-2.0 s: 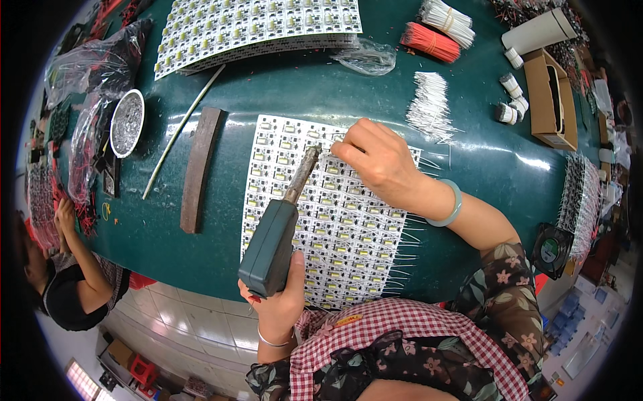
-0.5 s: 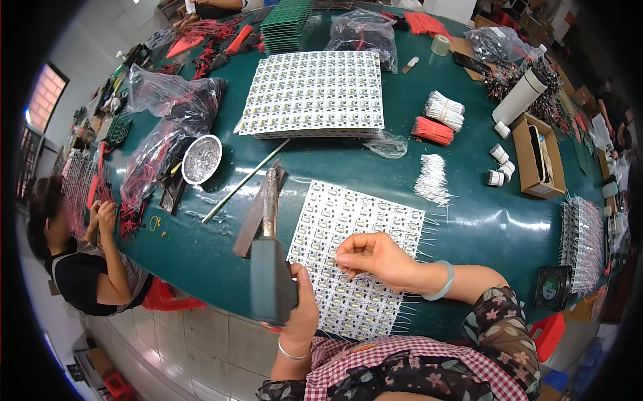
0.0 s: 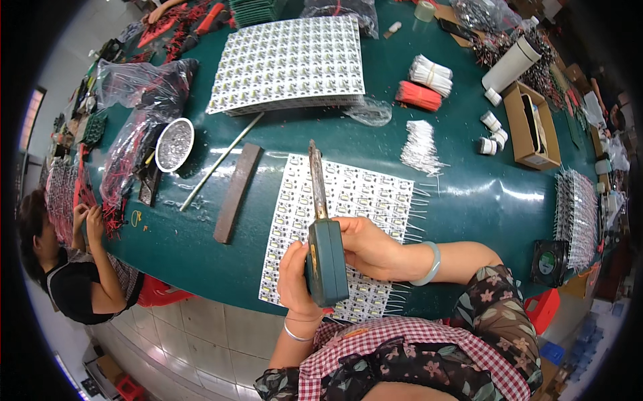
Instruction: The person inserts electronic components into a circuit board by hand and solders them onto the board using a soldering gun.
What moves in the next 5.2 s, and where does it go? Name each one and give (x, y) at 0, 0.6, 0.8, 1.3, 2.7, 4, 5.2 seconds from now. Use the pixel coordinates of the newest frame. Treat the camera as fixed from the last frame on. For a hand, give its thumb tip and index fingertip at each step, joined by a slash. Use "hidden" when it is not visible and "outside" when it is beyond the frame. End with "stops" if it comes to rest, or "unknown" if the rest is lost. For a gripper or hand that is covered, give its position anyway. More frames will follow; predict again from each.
dark green soldering gun: (325, 251) (285, 246) (288, 246) (295, 245) (290, 253) (287, 256) (291, 259)
left hand: (318, 254)/(304, 246) (308, 262)/(290, 248) (310, 261)/(293, 250) (317, 260)/(296, 248) (311, 268)/(297, 257) (308, 270)/(292, 259) (312, 275)/(296, 263)
right hand: (320, 238)/(314, 238) (359, 188)/(354, 186) (360, 187)/(353, 186) (361, 188)/(353, 186) (357, 198)/(353, 194) (358, 198)/(354, 192) (355, 200)/(351, 199)

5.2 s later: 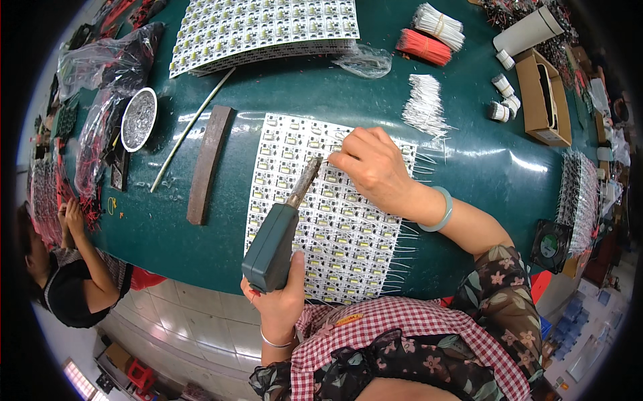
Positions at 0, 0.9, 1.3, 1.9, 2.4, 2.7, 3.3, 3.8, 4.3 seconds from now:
dark green soldering gun: (274, 239) (270, 247) (274, 243) (274, 243) (276, 242) (272, 245) (263, 243) (260, 246) (270, 252)
left hand: (299, 255)/(280, 242) (295, 259)/(280, 250) (299, 260)/(275, 246) (298, 260)/(276, 245) (300, 259)/(283, 248) (300, 258)/(280, 247) (287, 258)/(267, 244) (287, 260)/(268, 248) (295, 266)/(278, 255)
right hand: (347, 164)/(342, 163) (346, 175)/(341, 171) (344, 175)/(340, 172) (345, 173)/(339, 171) (347, 172)/(340, 171) (342, 171)/(338, 169) (343, 177)/(341, 175) (349, 168)/(349, 165) (337, 173)/(339, 171)

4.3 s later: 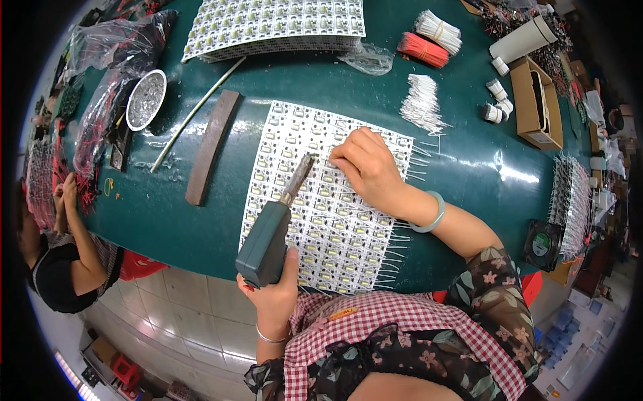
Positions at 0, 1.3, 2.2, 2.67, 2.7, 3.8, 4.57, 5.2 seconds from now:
dark green soldering gun: (267, 236) (271, 233) (105, 215) hidden hidden (145, 231) (156, 229) (158, 225)
small bunch of short white wires: hidden hidden hidden hidden hidden (428, 143) (428, 141) (422, 130)
left hand: (292, 251)/(275, 239) (295, 249)/(277, 239) (140, 196)/(126, 192) (52, 222)/(54, 219) (49, 226)/(53, 224) (177, 242)/(163, 231) (188, 238)/(175, 228) (188, 235)/(172, 224)
right hand: (336, 162)/(339, 159) (336, 163)/(337, 161) (336, 162)/(335, 162) (387, 143)/(388, 138) (402, 139)/(403, 134) (437, 146)/(442, 145) (436, 143)/(437, 141) (428, 139)/(430, 135)

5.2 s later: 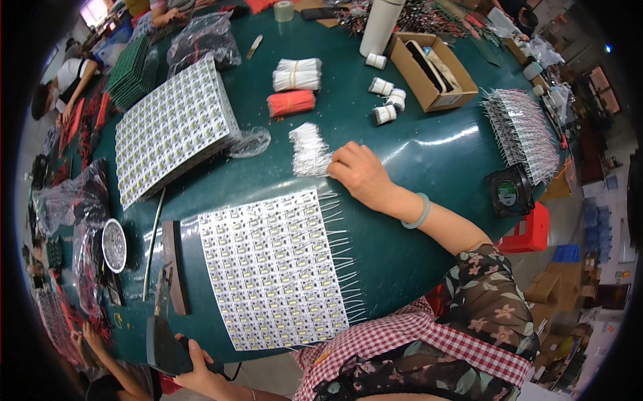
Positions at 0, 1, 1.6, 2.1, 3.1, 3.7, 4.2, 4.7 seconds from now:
dark green soldering gun: (164, 339) (171, 338) (177, 348) (185, 337) (204, 323) (233, 327) (243, 318) (245, 319)
small bunch of short white wires: (325, 172) (324, 163) (326, 172) hidden hidden (262, 252) (260, 250) hidden
left hand: (188, 339)/(174, 335) (195, 335)/(189, 337) (198, 347)/(187, 342) (219, 344)/(202, 334) (233, 341)/(215, 322) (259, 335)/(240, 324) (263, 324)/(250, 320) (265, 323)/(254, 322)
right hand: (335, 177)/(334, 172) (339, 167)/(338, 165) (345, 181)/(348, 181) (307, 208)/(301, 203) (281, 248)/(280, 247) (280, 248)/(268, 250) (277, 246)/(266, 246) unknown

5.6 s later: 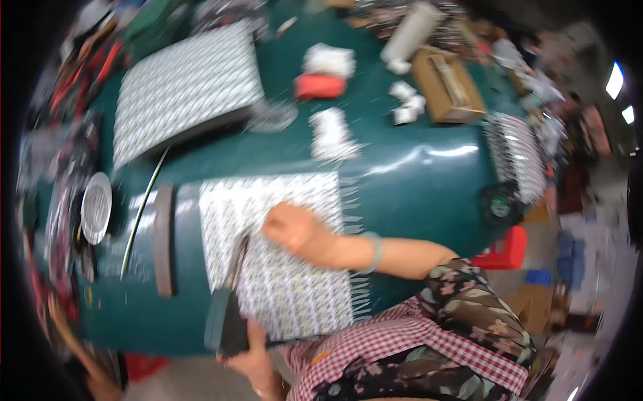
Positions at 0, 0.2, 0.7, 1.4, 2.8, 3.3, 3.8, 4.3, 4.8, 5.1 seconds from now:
dark green soldering gun: (226, 315) (221, 307) (212, 310) (183, 315) (235, 314) (235, 317) (241, 317) (243, 314) (239, 323) (243, 315)
left hand: (250, 319)/(240, 315) (250, 314)/(225, 309) (239, 313)/(211, 315) (212, 316)/(189, 306) (255, 320)/(242, 314) (258, 321)/(243, 315) (260, 321)/(248, 316) (261, 320)/(249, 316) (260, 328)/(248, 322) (261, 321)/(251, 317)

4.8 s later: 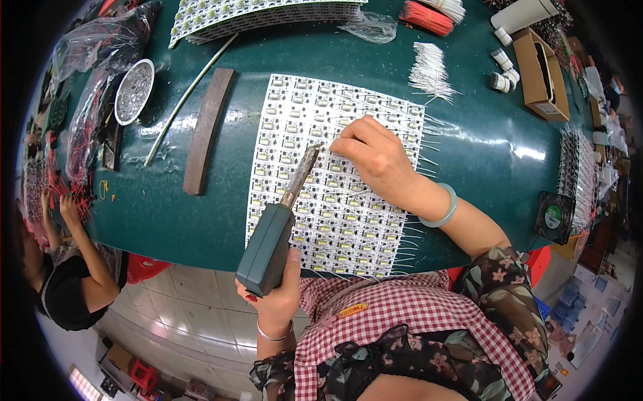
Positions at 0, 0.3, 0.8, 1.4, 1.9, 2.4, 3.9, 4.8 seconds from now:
dark green soldering gun: (268, 241) (277, 232) (272, 236) (268, 241) (275, 237) (269, 241) (254, 234) (252, 228)
left hand: (291, 252)/(278, 242) (296, 244)/(285, 237) (297, 248)/(283, 239) (292, 253)/(278, 242) (295, 251)/(280, 243) (294, 253)/(279, 244) (280, 245)/(266, 235) (282, 240)/(253, 224)
right hand: (348, 151)/(338, 146) (351, 150)/(342, 146) (350, 152)/(342, 148) (353, 153)/(345, 148) (346, 160)/(342, 156) (343, 161)/(339, 155) (435, 87)/(432, 85) (422, 77)/(423, 75)

